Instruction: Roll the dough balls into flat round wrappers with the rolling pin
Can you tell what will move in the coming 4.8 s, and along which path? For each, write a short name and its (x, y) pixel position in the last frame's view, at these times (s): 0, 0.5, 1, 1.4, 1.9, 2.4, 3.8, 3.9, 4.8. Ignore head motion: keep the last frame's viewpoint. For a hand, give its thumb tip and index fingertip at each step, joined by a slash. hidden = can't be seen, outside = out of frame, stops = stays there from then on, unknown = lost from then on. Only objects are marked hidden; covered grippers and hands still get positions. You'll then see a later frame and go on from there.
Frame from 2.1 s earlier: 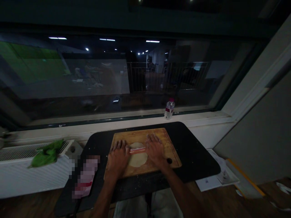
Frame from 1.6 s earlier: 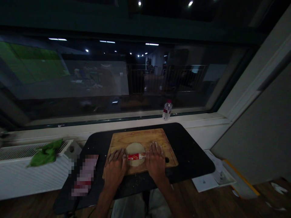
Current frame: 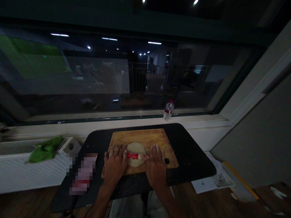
left hand: (125, 152)/(126, 145) (124, 155)/(125, 147) (126, 150)/(127, 143) (126, 147)/(125, 141) (122, 144)/(124, 140) (125, 143)/(124, 147) (125, 146)/(125, 137) stops
right hand: (148, 157)/(150, 147) (149, 159)/(149, 149) (146, 144)/(146, 137) (145, 139)/(146, 134) (145, 144)/(145, 135) (150, 143)/(149, 146) (151, 147)/(149, 136) (151, 149)/(149, 138) (149, 146)/(147, 136)

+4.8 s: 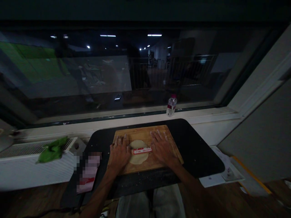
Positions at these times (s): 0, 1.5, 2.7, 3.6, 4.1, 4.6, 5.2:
wooden rolling pin with red and white label: (141, 151) (142, 151) (144, 150) (138, 157) (140, 153) (141, 148) (141, 146)
left hand: (127, 146)/(126, 136) (131, 147)/(134, 141) (139, 163)/(145, 143) (129, 142)/(132, 135) (128, 141)/(131, 134) (130, 139)/(132, 134) (128, 138)/(127, 133)
right hand: (152, 143)/(150, 133) (151, 144)/(149, 136) (151, 153)/(149, 150) (146, 157)/(146, 147) (148, 146)/(146, 137) (147, 133)/(146, 126) (145, 127)/(143, 124)

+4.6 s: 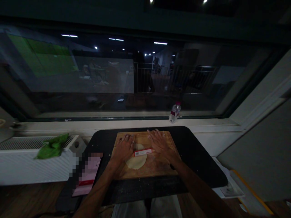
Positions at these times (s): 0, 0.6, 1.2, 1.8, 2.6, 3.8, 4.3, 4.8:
wooden rolling pin with red and white label: (142, 153) (142, 150) (140, 158) (140, 159) (142, 154) (140, 159) (140, 150) (140, 151)
left hand: (132, 142)/(134, 137) (129, 141)/(129, 135) (131, 141)/(130, 136) (132, 141)/(132, 136) (131, 140)/(130, 137) (128, 152)/(128, 142) (131, 142)/(131, 136) (129, 141)/(128, 136)
right hand: (149, 137)/(148, 131) (147, 132)/(145, 128) (151, 154)/(152, 144) (150, 158)/(152, 147) (151, 143)/(150, 135) (151, 152)/(149, 143) (145, 134)/(145, 131) (145, 134)/(145, 130)

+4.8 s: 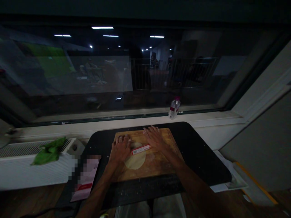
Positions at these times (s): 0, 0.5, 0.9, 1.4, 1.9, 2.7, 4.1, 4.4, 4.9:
wooden rolling pin with red and white label: (140, 150) (139, 156) (140, 154) (142, 148) (141, 146) (143, 146) (143, 142) stops
left hand: (129, 140)/(127, 135) (131, 140)/(130, 135) (132, 141)/(131, 134) (139, 146)/(136, 138) (139, 150)/(137, 143) (140, 149)/(138, 142) (144, 148)/(138, 139) stops
right hand: (144, 132)/(144, 128) (149, 151)/(151, 141) (149, 146)/(150, 138) (143, 133)/(142, 129) (151, 142)/(148, 142) (146, 149)/(146, 153) (145, 149)/(147, 146) (145, 147)/(147, 146) (146, 147)/(145, 148)

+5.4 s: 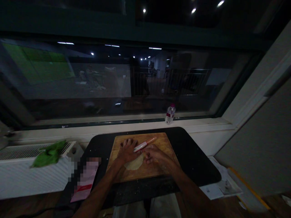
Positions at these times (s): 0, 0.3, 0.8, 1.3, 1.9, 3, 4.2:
wooden rolling pin with red and white label: (141, 146) (141, 146) (141, 145) (140, 145) (140, 145) (144, 143) (148, 140)
flat round dough wrapper: (135, 160) (135, 160) (135, 160) (135, 160) (135, 160) (137, 156) (137, 153)
left hand: (141, 150)/(138, 143) (142, 150)/(138, 143) (139, 150)/(139, 146) (139, 150)/(139, 146) (140, 151)/(139, 147) (141, 164)/(135, 149) (135, 163)/(135, 146)
right hand: (142, 150)/(141, 151) (143, 150)/(143, 151) (143, 150)/(140, 149) (142, 152)/(139, 153) (143, 150)/(145, 153) (153, 147)/(150, 147) (154, 147)/(152, 149)

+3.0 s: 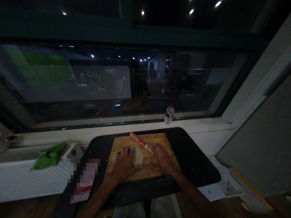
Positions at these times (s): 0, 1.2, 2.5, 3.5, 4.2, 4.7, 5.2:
wooden rolling pin with red and white label: (143, 144) (147, 141) (138, 159) (139, 168) (137, 158) (138, 154) (139, 160)
left hand: (140, 165)/(134, 150) (134, 164)/(134, 147) unknown
right hand: (152, 148)/(149, 148) (154, 148)/(151, 150) (149, 152)/(147, 142) (150, 165)/(149, 155) (146, 146)/(147, 140) (146, 140)/(147, 134) (149, 150)/(150, 142)

